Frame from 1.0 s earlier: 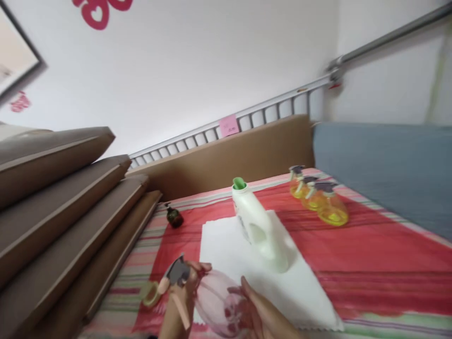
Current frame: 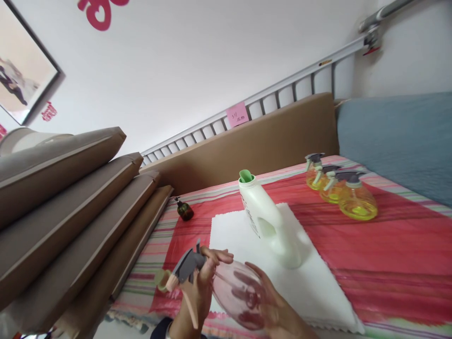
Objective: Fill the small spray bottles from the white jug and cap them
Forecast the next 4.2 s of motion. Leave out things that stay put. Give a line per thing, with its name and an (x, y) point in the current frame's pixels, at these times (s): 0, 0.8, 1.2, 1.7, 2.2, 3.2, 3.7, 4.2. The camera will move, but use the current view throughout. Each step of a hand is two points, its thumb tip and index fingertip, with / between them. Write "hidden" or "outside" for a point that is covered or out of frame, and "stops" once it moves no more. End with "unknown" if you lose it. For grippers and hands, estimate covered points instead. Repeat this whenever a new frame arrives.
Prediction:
pink translucent bottle: (239, 294) (242, 295) (239, 294) (245, 275) (239, 275) (243, 285) (238, 279) (240, 274)
grey and pink spray head: (186, 271) (186, 275) (177, 275) (120, 276) hidden (225, 285) (233, 283) (236, 283)
left hand: (215, 256)/(219, 267) (209, 257)/(217, 267) (203, 255)/(212, 266) (145, 243)/(152, 242) unknown
right hand: (266, 292)/(249, 265) (267, 279)/(248, 263) (259, 299)/(248, 266) (264, 274)/(256, 260) (258, 281)/(248, 265) (246, 297)/(246, 264) (267, 270)/(268, 250) (255, 218)/(262, 224)

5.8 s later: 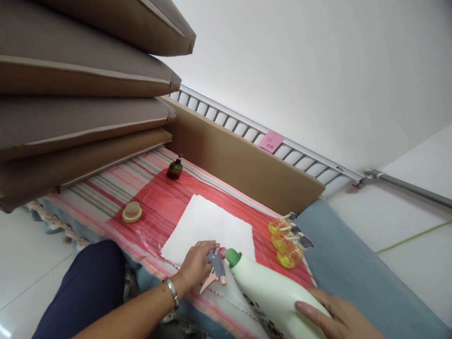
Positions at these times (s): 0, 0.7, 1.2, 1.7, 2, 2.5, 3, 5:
right hand: (295, 295)/(300, 310) (298, 291)/(306, 305) (297, 287)/(304, 302) (297, 285)/(301, 295) (296, 285)/(297, 293) stops

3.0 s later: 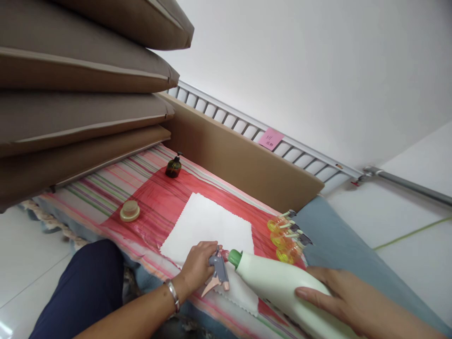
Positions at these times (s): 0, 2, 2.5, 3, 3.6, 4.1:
white detergent jug: (284, 289) hidden hidden (285, 287) (279, 278) (250, 220)
pink translucent bottle: (224, 258) (224, 258) (223, 258) (221, 257) (215, 254) (215, 253)
grey and pink spray head: (219, 269) (219, 269) (218, 269) (216, 267) (207, 259) (208, 259)
left hand: (208, 266)/(222, 248) (207, 265)/(222, 247) (208, 265)/(222, 247) (207, 263)/(220, 246) (206, 257)/(214, 241) (213, 258)/(215, 240)

